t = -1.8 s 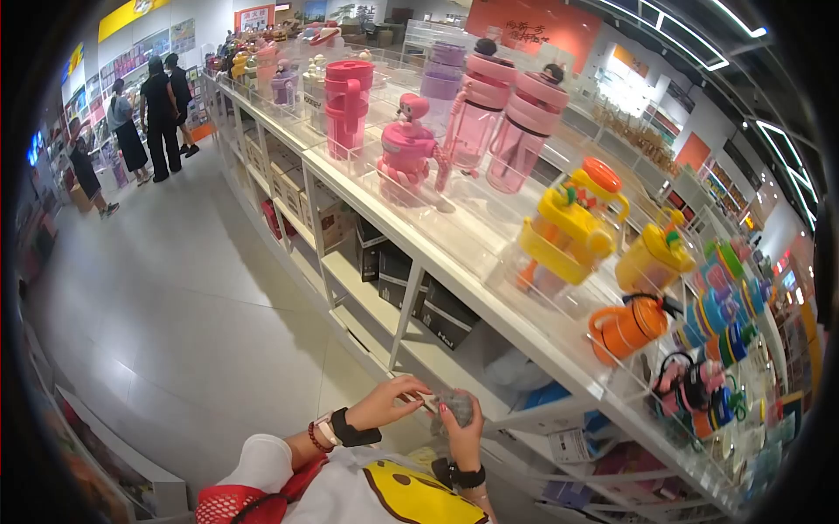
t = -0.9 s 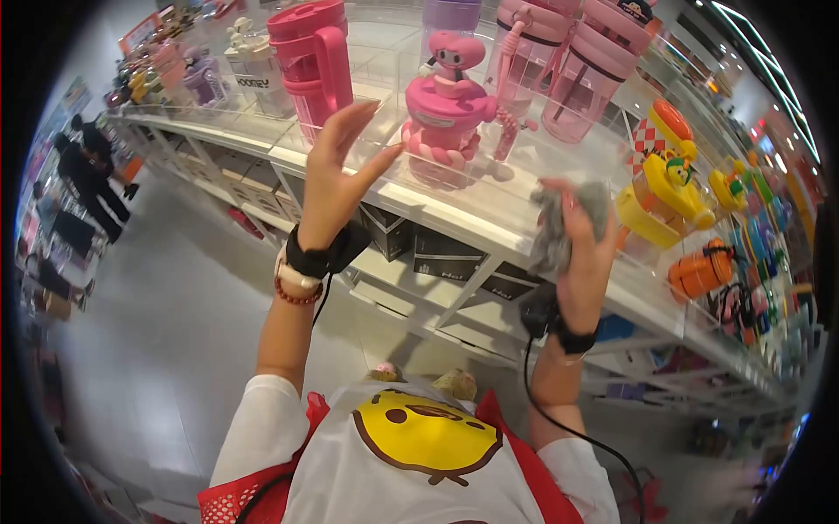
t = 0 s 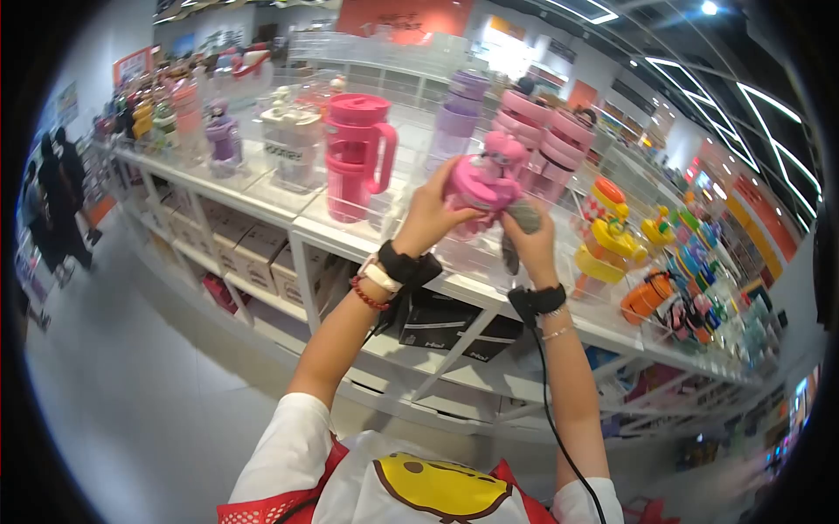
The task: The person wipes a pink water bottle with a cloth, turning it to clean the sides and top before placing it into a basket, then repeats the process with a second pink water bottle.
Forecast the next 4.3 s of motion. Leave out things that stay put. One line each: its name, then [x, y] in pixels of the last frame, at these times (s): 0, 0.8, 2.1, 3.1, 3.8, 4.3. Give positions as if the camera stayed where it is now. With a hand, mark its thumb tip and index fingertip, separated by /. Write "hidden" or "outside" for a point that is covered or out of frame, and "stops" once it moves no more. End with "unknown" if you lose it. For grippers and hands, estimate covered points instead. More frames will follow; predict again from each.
pink water bottle with cartoon figure lid and beaded handle: [480, 191] [404, 367] [397, 368] [381, 351] [387, 366] [396, 366]
grey cleaning cloth: [519, 225] [453, 365] [450, 372] [396, 394] [398, 407] [410, 401]
left hand: [482, 214]/[463, 156] [330, 333]/[373, 303] [386, 381]/[388, 342] [380, 361]/[383, 337] [384, 376]/[384, 352] [393, 376]/[394, 354]
right hand: [504, 217]/[515, 209] [439, 355]/[452, 346] [446, 362]/[447, 350] [388, 407]/[385, 394] [395, 418]/[383, 407] [403, 417]/[401, 394]

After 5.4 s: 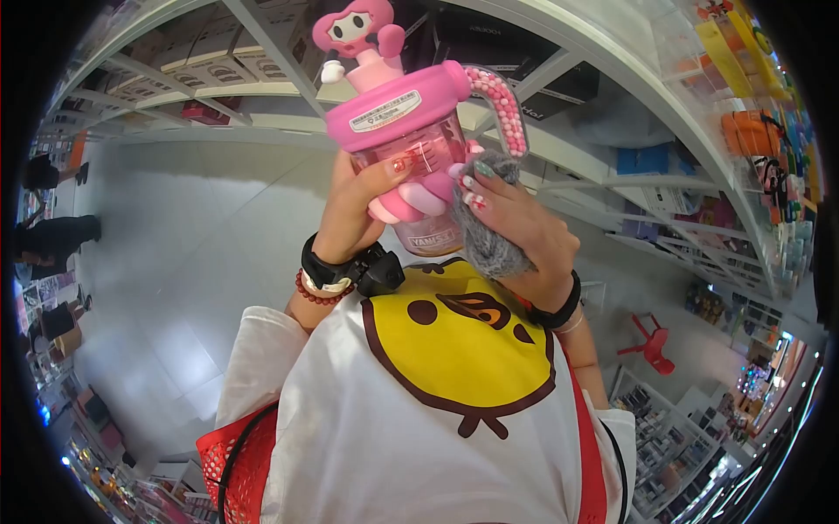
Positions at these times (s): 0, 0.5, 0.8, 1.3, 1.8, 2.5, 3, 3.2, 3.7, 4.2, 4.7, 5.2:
pink water bottle with cartoon figure lid and beaded handle: [404, 138] [394, 134] [407, 116] [391, 107] [367, 106] [357, 110] [347, 118] [364, 122] [325, 126] [288, 135] [301, 142] [309, 155]
grey cleaning cloth: [489, 220] [482, 213] [540, 204] [519, 204] [531, 222] [442, 196] [484, 197] [441, 211] [495, 221] [478, 196] [470, 200] [468, 212]
left hand: [398, 160]/[404, 107] [366, 160]/[395, 109] [381, 151]/[406, 97] [352, 147]/[424, 81] [309, 156]/[409, 69] [289, 168]/[357, 87] [320, 165]/[388, 78] [343, 169]/[364, 101] [305, 152]/[352, 70] [255, 151]/[329, 52] [282, 142]/[363, 59] [274, 137]/[377, 61]
right hand: [469, 246]/[471, 201] [451, 252]/[465, 189] [484, 223]/[526, 154] [488, 236]/[504, 176] [476, 272]/[516, 199] [433, 237]/[429, 182] [457, 233]/[467, 180] [435, 234]/[416, 201] [445, 266]/[477, 187] [442, 219]/[458, 151] [437, 218]/[449, 157] [439, 232]/[447, 165]

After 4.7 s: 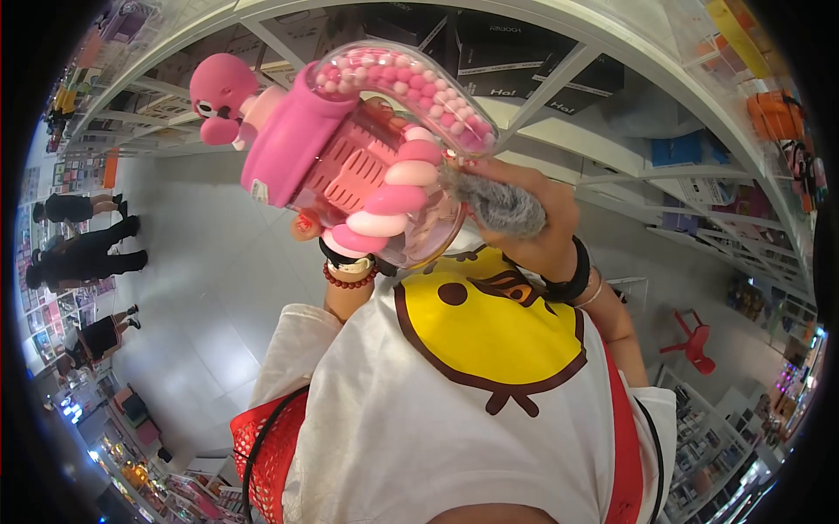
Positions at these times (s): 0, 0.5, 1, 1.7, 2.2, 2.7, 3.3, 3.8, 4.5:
pink water bottle with cartoon figure lid and beaded handle: [334, 157] [343, 169] [347, 174] [389, 124] [401, 126] [373, 129] [376, 139] [415, 168] [408, 145]
grey cleaning cloth: [497, 203] [494, 216] [530, 205] [484, 199] [473, 258] [486, 244] [511, 174] [546, 212] [522, 175]
left hand: [316, 159]/[385, 75] [308, 155]/[398, 76] [305, 158]/[411, 74] [384, 168]/[376, 99] [412, 142]/[411, 98] [386, 137]/[381, 97] [398, 158]/[373, 111] [375, 232]/[371, 137] [382, 164]/[381, 97]
right hand: [468, 222]/[473, 164] [469, 236]/[470, 172] [470, 219]/[479, 140] [470, 210]/[459, 173] [471, 271]/[440, 251] [471, 248]/[455, 223] [467, 195]/[494, 120] [476, 259]/[521, 132] [529, 177]/[509, 125]

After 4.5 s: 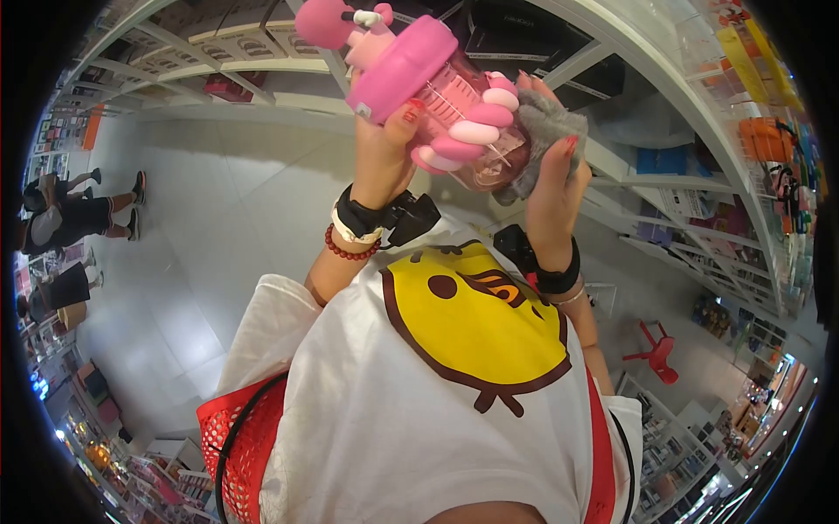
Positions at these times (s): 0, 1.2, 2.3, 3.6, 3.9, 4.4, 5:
pink water bottle with cartoon figure lid and beaded handle: [430, 97] [399, 75] [428, 91] [427, 79] [434, 75] [441, 80] [458, 87]
grey cleaning cloth: [543, 139] [468, 164] [542, 130] [477, 141] [537, 117] [471, 112] [595, 109]
left hand: [408, 105]/[405, 51] [373, 65]/[384, 47] [430, 81]/[399, 56] [441, 69]/[391, 47] [448, 70]/[394, 41] [404, 60]/[407, 50] [408, 55]/[417, 41]
right hand: [554, 138]/[532, 93] [470, 186]/[464, 154] [529, 128]/[552, 104] [470, 166]/[472, 127] [526, 115]/[548, 83] [468, 139]/[465, 90] [610, 94]/[611, 74]

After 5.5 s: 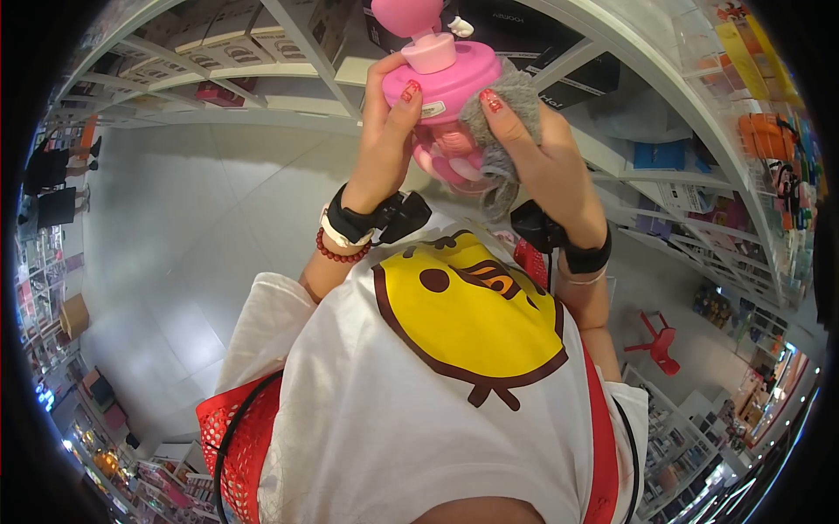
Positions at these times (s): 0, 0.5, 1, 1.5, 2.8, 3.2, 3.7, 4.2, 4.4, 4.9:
pink water bottle with cartoon figure lid and beaded handle: [444, 107] [471, 114] [506, 131] [504, 124] [486, 110] [466, 111] [477, 123] [482, 131] [495, 148] [514, 169]
grey cleaning cloth: [502, 131] [523, 141] [539, 198] [534, 188] [507, 150] [513, 157] [495, 165] [547, 157] [545, 203] [547, 194]
left hand: [411, 86]/[413, 55] [483, 124]/[438, 45] [494, 165]/[472, 55] [493, 176]/[485, 76] [469, 90]/[459, 60] [440, 86]/[425, 63] [453, 95]/[441, 67] [409, 74]/[443, 62] [425, 82]/[461, 70] [448, 89]/[499, 89]
right hand: [484, 112]/[481, 102] [481, 155]/[477, 102] [532, 149]/[520, 108] [536, 137]/[513, 109] [473, 154]/[522, 114] [493, 172]/[511, 133] [482, 181]/[485, 149] [554, 133]/[530, 120] [554, 149]/[525, 121] [534, 148]/[485, 130]

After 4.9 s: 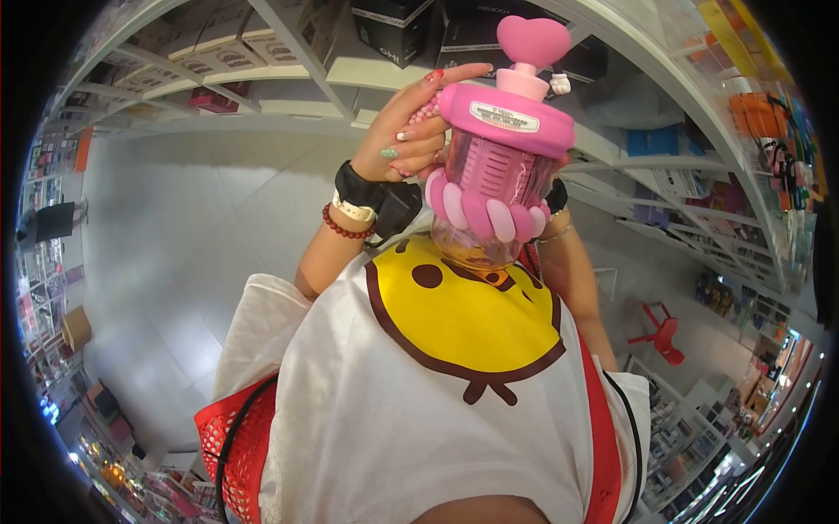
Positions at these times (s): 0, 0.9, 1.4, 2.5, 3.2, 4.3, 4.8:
pink water bottle with cartoon figure lid and beaded handle: [499, 151] [463, 74] [458, 87] [495, 125] [426, 77] [500, 118] [498, 92]
grey cleaning cloth: [535, 174] [535, 147] [521, 127] [488, 214] [591, 163] [568, 123] [626, 109]
left hand: [429, 75]/[480, 73] [389, 46]/[406, 32] [408, 60]/[410, 47] [396, 109]/[427, 59] [320, 59]/[361, 82] [450, 115]/[455, 74] [459, 108]/[456, 54]
right hand: [522, 133]/[473, 119] [520, 156]/[542, 94] [525, 109]/[496, 99] [540, 122]/[448, 138] [620, 138]/[571, 140] [576, 92]/[547, 84] [620, 114]/[638, 87]

